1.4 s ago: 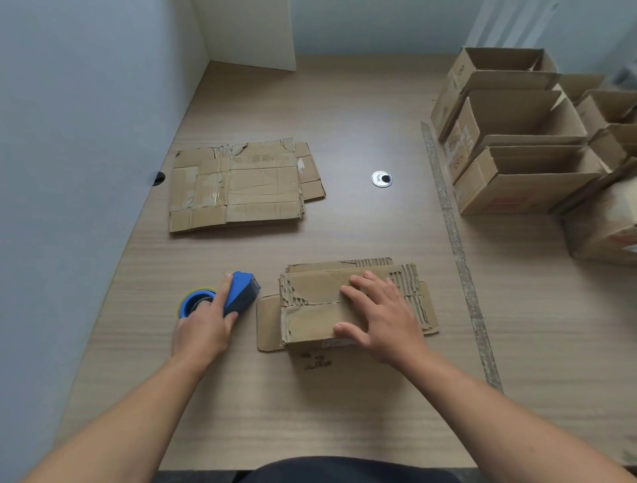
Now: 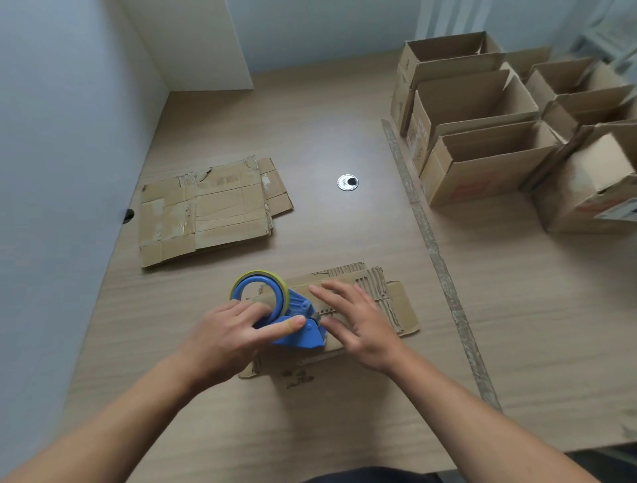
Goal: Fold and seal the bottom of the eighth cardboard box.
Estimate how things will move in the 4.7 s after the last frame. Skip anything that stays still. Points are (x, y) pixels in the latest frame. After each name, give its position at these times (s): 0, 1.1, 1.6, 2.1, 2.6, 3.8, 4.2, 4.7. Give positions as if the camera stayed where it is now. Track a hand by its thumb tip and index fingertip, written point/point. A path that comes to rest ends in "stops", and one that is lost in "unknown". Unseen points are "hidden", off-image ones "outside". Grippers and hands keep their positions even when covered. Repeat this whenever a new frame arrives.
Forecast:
small cardboard box with torn flaps: (328, 319) (335, 325) (335, 325) (335, 325) (335, 325) (333, 331) (336, 319) (323, 311)
blue tape dispenser: (281, 313) (289, 308) (298, 323) (293, 323) (315, 321) (317, 317) (294, 312) (230, 309)
left hand: (264, 323)/(299, 314) (280, 339)/(305, 292) (285, 341)/(303, 283) (303, 318)/(310, 280) (325, 314)/(331, 279) (330, 310)/(334, 296) (303, 309)/(317, 281) (243, 302)/(267, 289)
right hand: (322, 316)/(309, 285) (330, 306)/(328, 307) (352, 293)/(355, 298) (370, 287)/(372, 289) (417, 300)/(416, 306) (375, 343)/(367, 260) (372, 336)/(357, 285) (367, 331)/(346, 293)

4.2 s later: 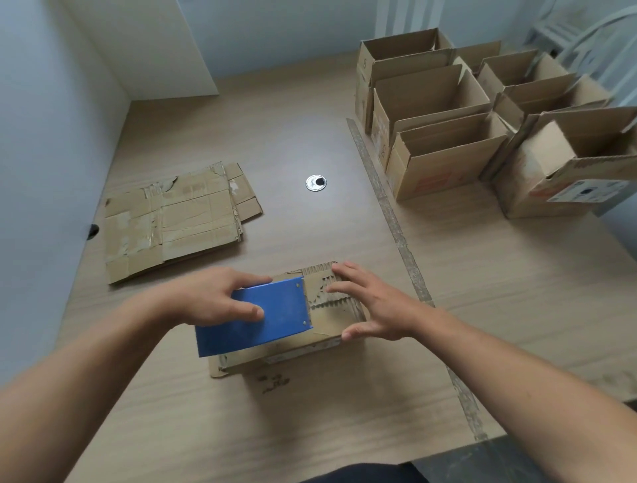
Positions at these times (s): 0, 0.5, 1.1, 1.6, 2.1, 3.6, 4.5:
small cardboard box with torn flaps: (294, 321) (280, 314) (271, 314) (254, 314) (261, 315) (269, 313) (281, 296)
blue tape dispenser: (255, 317) (188, 320) (139, 337) (135, 341) (158, 343) (206, 361) (148, 362)
left hand: (264, 313)/(281, 283) (202, 311)/(229, 296) (149, 334)/(174, 328) (143, 337)/(159, 339) (163, 338)/(180, 338) (207, 350)/(203, 350) (145, 354)/(148, 346)
right hand: (339, 333)/(324, 284) (333, 329)/(312, 293) (335, 335)/(311, 297) (330, 333)/(309, 300) (334, 334)/(311, 300) (256, 346)/(257, 297) (237, 330)/(253, 297)

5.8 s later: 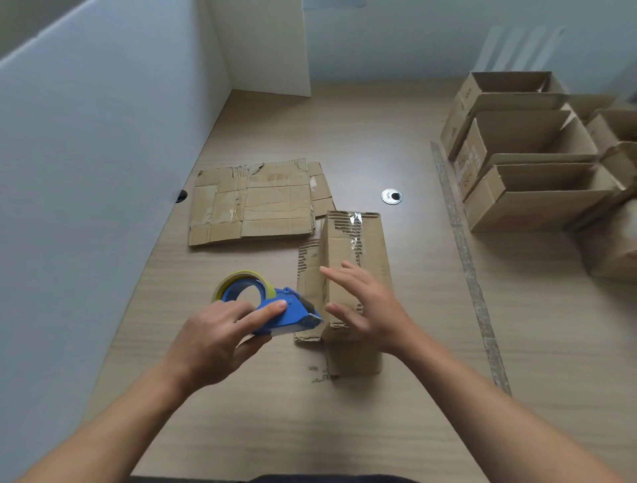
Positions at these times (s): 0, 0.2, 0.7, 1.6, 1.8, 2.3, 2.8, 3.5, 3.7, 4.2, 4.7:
small cardboard box with torn flaps: (351, 284) (355, 283) (355, 283) (355, 283) (355, 283) (355, 283) (355, 283) (348, 278) (346, 278) (335, 269) (315, 262)
blue tape dispenser: (271, 306) (276, 309) (293, 331) (277, 332) (274, 329) (273, 327) (272, 326) (271, 323) (272, 324) (265, 326) (247, 324)
left hand: (268, 326)/(279, 295) (273, 331)/(288, 297) (284, 339)/(308, 296) (289, 327)/(311, 313) (287, 324)/(308, 310) (290, 322)/(308, 303) (289, 322)/(308, 300) (286, 315)/(304, 292) (289, 319)/(304, 294) (277, 322)/(295, 291) (251, 316)/(277, 289)
right hand: (326, 302)/(322, 266) (316, 303)/(311, 289) (391, 307)/(394, 324) (385, 320)/(385, 333) (381, 315)/(390, 314) (370, 331)/(382, 324) (372, 325)/(383, 324) (377, 319)/(377, 315) (374, 324)/(384, 304) (338, 315)/(327, 290) (338, 312)/(327, 288)

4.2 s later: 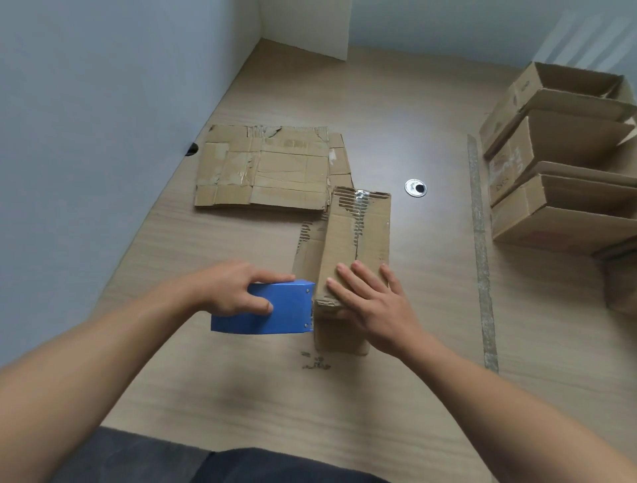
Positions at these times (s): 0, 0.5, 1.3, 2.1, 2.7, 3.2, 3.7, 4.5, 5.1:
small cardboard box with torn flaps: (352, 264) (336, 254) (329, 249) (330, 248) (339, 253) (351, 286) (377, 312) (377, 289) (356, 281)
blue tape dispenser: (265, 308) (245, 303) (269, 277) (277, 246) (263, 277) (267, 278) (263, 285) (254, 290) (269, 294)
left hand: (278, 307)/(301, 276) (251, 296)/(282, 271) (274, 265)/(297, 243) (282, 235)/(295, 210) (263, 267)/(272, 234) (266, 264)/(274, 228) (264, 273)/(269, 232) (255, 276)/(259, 237) (270, 313)/(287, 277)
right hand: (341, 307)/(333, 279) (342, 304)/(334, 277) (339, 300)/(335, 276) (307, 306)/(324, 266) (326, 300)/(334, 273) (357, 320)/(343, 279) (368, 319)/(363, 276) (335, 319)/(333, 294) (358, 324)/(341, 292)

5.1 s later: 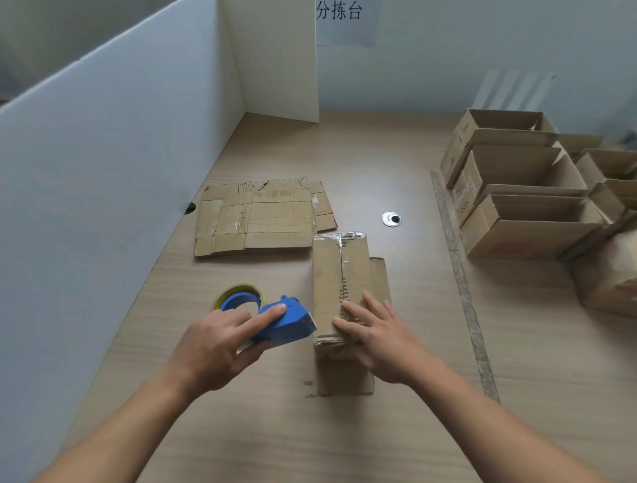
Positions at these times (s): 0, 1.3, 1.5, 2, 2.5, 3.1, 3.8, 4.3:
small cardboard box with torn flaps: (343, 302) (346, 304) (346, 304) (346, 304) (346, 304) (347, 299) (343, 290) (335, 284)
blue tape dispenser: (267, 318) (295, 354) (292, 362) (271, 358) (288, 347) (291, 347) (296, 342) (280, 328)
left hand: (269, 334)/(281, 300) (276, 358)/(301, 316) (274, 362)/(303, 323) (268, 351)/(291, 332) (291, 341)/(313, 324) (293, 340)/(315, 322) (296, 337)/(313, 315) (277, 344)/(294, 319)
right hand: (352, 342)/(333, 315) (373, 328)/(379, 340) (388, 336)/(393, 349) (384, 336)/(392, 347) (379, 330)/(382, 336) (369, 338)/(379, 337) (362, 325)/(362, 293) (352, 324)/(339, 308)

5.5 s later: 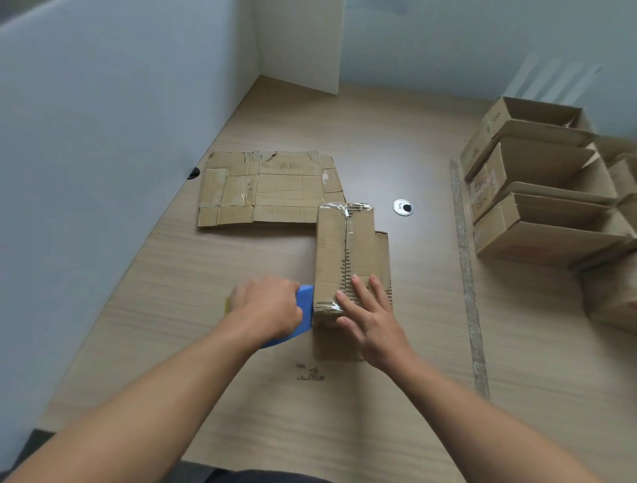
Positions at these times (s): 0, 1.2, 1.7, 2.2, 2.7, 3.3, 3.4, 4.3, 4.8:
small cardboard box with torn flaps: (348, 271) (302, 316) (323, 328) (333, 335) (335, 338) (330, 328) (328, 323) (323, 317) (320, 336)
blue tape dispenser: (282, 316) (183, 306) stops
left hand: (287, 303)/(290, 297) (262, 333)/(251, 306) (289, 322)/(273, 285) (319, 305)/(284, 276) (289, 297)/(287, 276) (278, 288)/(278, 274) (276, 285)/(274, 263) (273, 264)/(267, 251) (277, 270)/(287, 260)
right hand: (339, 316)/(337, 291) (324, 304)/(331, 282) (391, 301)/(399, 295) (374, 315)/(410, 311) (405, 322)/(410, 313) (420, 322)/(419, 301) (419, 322)/(423, 300) (396, 320)/(422, 288) (406, 304)/(422, 292)

